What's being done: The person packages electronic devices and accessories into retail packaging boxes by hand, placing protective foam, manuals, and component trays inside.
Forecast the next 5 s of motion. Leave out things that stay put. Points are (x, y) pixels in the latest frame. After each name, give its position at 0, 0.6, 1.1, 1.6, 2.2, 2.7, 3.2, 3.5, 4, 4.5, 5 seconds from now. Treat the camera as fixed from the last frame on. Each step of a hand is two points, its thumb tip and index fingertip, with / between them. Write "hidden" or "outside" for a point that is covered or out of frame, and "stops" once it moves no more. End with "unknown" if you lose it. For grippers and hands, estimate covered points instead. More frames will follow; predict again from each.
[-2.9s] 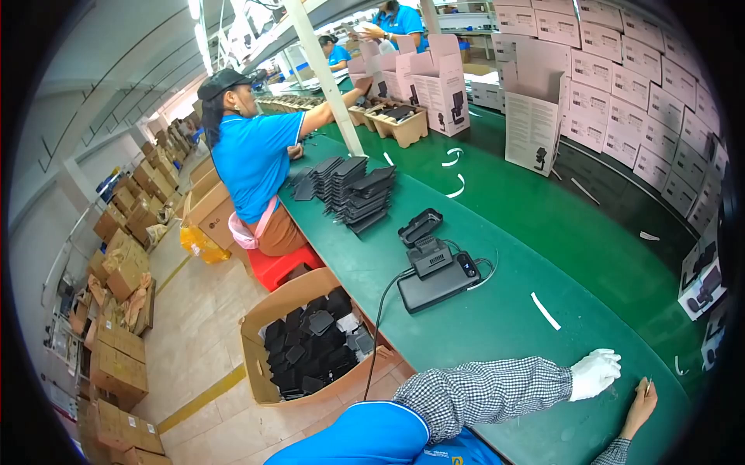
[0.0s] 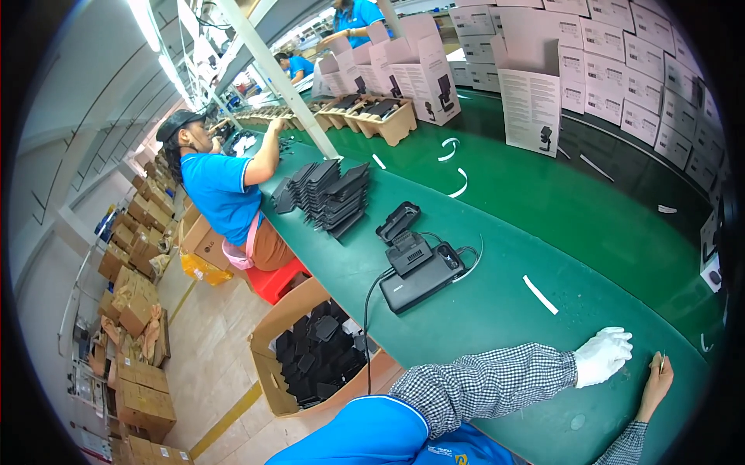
small tape-wrapped blade: (661, 363) (661, 364) (659, 362) (656, 359) (645, 357) (643, 350) (643, 351) (644, 350) (641, 350) (647, 350) (655, 369)
left hand: (620, 363)/(626, 358) (621, 361)/(627, 356) (620, 359)/(625, 355) (616, 350)/(623, 343) (610, 327)/(618, 316) (609, 328)/(611, 323) (611, 329)/(608, 329) (609, 329)/(605, 329) (608, 331)/(599, 334) (620, 341)/(623, 336) (631, 363)/(642, 351)
right hand: (659, 357)/(654, 369) (659, 357)/(654, 370) (658, 355)/(653, 368) (653, 353)/(648, 363) (642, 349)/(638, 348) (640, 344)/(638, 344) (641, 344)/(638, 349) (639, 344)/(637, 343) (638, 343)/(635, 343) (646, 345)/(642, 355) (656, 367)/(653, 378)

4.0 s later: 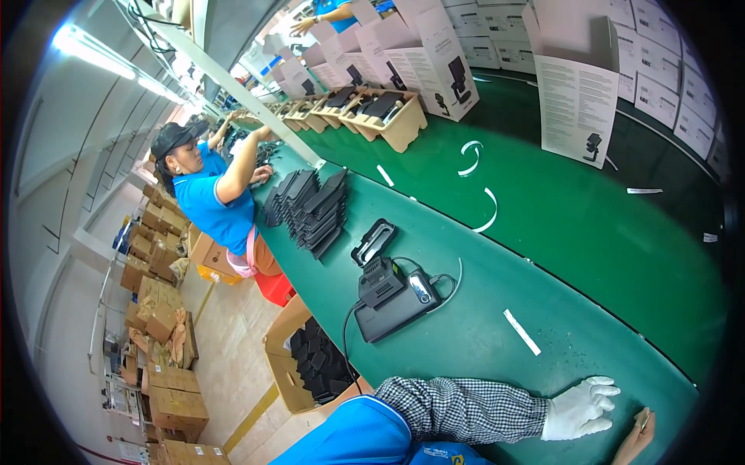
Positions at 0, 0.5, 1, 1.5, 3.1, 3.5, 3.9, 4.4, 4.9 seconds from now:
white and teal microphone box: (576, 99) (576, 99) (576, 99) (576, 99) (576, 99) (576, 99) (576, 99) (576, 99) (692, 112)
small tape-wrapped blade: (644, 422) (647, 432) hidden hidden hidden hidden hidden hidden (664, 411)
left hand: (601, 422)/(591, 419) (610, 441)/(618, 432) outside/(635, 450) unknown
right hand: (642, 414)/(639, 412) (648, 427)/(640, 437) unknown

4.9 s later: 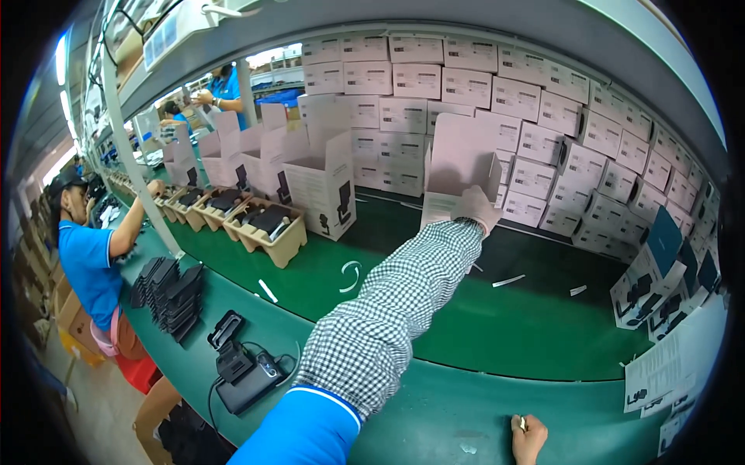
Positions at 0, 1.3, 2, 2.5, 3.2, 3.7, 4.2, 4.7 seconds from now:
white and teal microphone box: (459, 186) (327, 186) (424, 346) (434, 361) stops
pulp tray with microphone parts: (268, 229) (268, 229) (268, 229) (268, 229) (285, 271) (320, 385) outside outside
small tape-wrapped blade: (521, 423) (513, 387) outside outside outside outside hidden hidden
white adhesive backing strip: hidden hidden (398, 410) (408, 440) stops
left hand: (492, 210)/(476, 197) (359, 197)/(349, 200) (457, 463)/(459, 439) (315, 416)/(320, 406) (263, 340)/(266, 326) outside unknown
right hand: (516, 419)/(519, 426) (508, 384)/(512, 393) outside outside (477, 462)/outside outside unknown

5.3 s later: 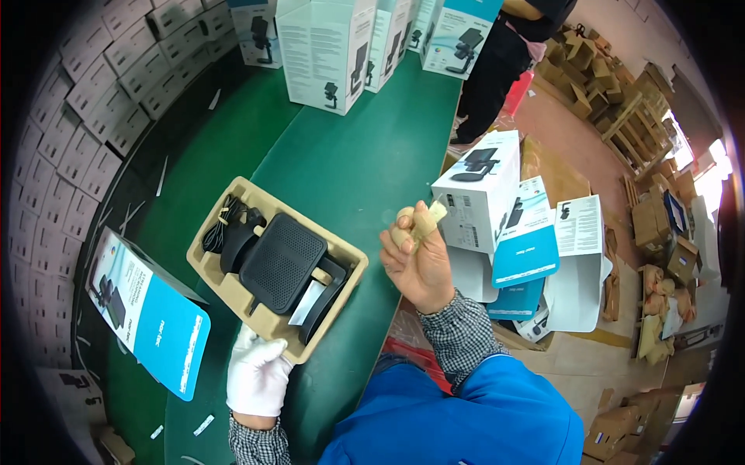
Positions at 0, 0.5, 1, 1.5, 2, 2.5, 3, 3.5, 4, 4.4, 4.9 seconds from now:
white and teal microphone box: (145, 308) (145, 308) (145, 308) (145, 308) (145, 308) (145, 308) (145, 308) (145, 308) (143, 247) (161, 254) (172, 246)
pulp tray with microphone parts: (277, 267) (252, 277) (262, 278) (271, 279) (279, 276) (281, 273) (286, 273) (280, 274) (276, 273) (284, 288) (284, 285)
small tape-wrapped blade: (433, 215) (484, 241) (519, 188) (506, 166) (475, 171) (402, 204) (351, 202) (344, 309) hidden hidden hidden
left hand: (283, 347)/(271, 302) (333, 357)/(320, 299) (362, 365)/(346, 300) (338, 367)/(322, 308) (321, 389)/(308, 336) (290, 390)/(280, 353) (250, 390)/(243, 366) (163, 398)/(112, 379) (89, 353)/(75, 333) (65, 267)/(70, 258) (116, 274)/(112, 262)
right hand: (426, 208)/(417, 229) (443, 250)/(454, 238) (503, 208)/(481, 199) (517, 161)/(489, 152) (507, 160)/(443, 145) (447, 171)/(346, 176) (401, 174)/(308, 190) (320, 334)/(320, 283) (317, 314)/(300, 284) (309, 297)/(288, 279) (323, 261)/(303, 256)

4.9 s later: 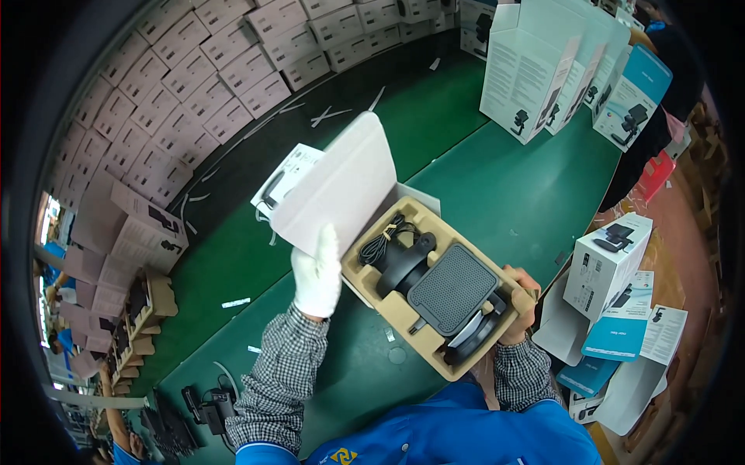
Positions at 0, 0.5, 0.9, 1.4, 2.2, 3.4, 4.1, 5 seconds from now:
white and teal microphone box: (326, 198) (333, 212) (325, 207) (311, 217) (272, 225) (355, 289) (352, 289) (327, 270)
pulp tray with microphone parts: (433, 286) (427, 281) (415, 281) (364, 317) (332, 269) hidden hidden hidden
small tape-wrapped blade: hidden hidden hidden (374, 318) hidden (530, 346) (469, 350) (502, 281)
white adhesive backing strip: hidden hidden hidden hidden hidden (443, 380) (422, 386) (461, 308)
left hand: (330, 227)/(317, 209) (354, 254)/(338, 233) (343, 255)/(329, 236) (317, 287)/(314, 267) (253, 267)/(259, 264) (418, 391)/(417, 368) (399, 384)/(399, 366) (321, 366)/(317, 341)
right hand: (515, 297)/(497, 285) (496, 284)/(478, 273) (493, 306)/(491, 312) (387, 293)/(380, 280) (384, 326)/(383, 305) (508, 356)/(502, 354) (464, 354)/(479, 361) (490, 288)/(505, 290)

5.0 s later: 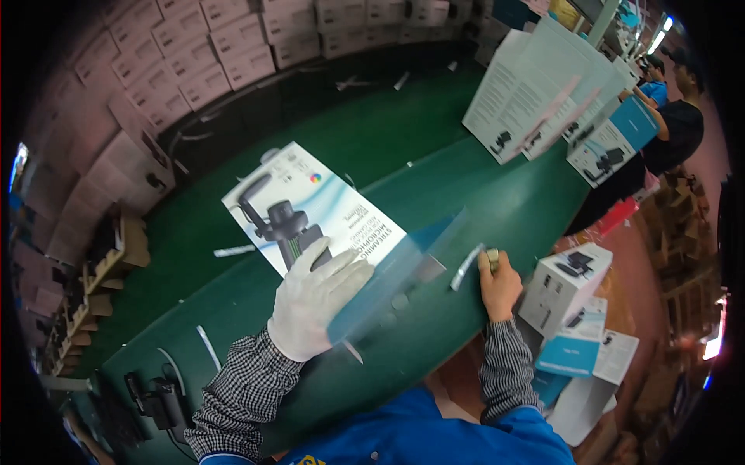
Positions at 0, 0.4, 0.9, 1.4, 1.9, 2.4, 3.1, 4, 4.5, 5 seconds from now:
white and teal microphone box: (326, 232) (291, 47) (342, 79) stops
pulp tray with microphone parts: (119, 242) (119, 242) (119, 242) (119, 242) (45, 289) (152, 286) (235, 273) (243, 249) (237, 262) (199, 289)
small tape-wrapped blade: (494, 256) (512, 241) (446, 274) (150, 284) (128, 338) (238, 294) (320, 262) (318, 239) (318, 249) (279, 282)
white adhesive backing strip: (467, 266) (467, 273) (452, 285) (349, 186) stops
left hand: (361, 292)/(361, 264) (208, 9)/(226, 16) (170, 61)/(180, 60) (51, 296)/(52, 283) (53, 297)/(56, 287) (166, 356)/(168, 319) (221, 277)/(235, 239) (234, 258)/(256, 236) (234, 334)/(254, 320) (203, 312)/(212, 273)
right hand: (484, 260)/(495, 264) (505, 245)/(516, 251) (429, 278)/(455, 279) (159, 301)/(146, 268) (123, 339)/(125, 319) (239, 291)/(231, 276) (299, 278)/(293, 254) (303, 253)/(296, 243) (303, 262)/(296, 254) (266, 308)/(264, 276)

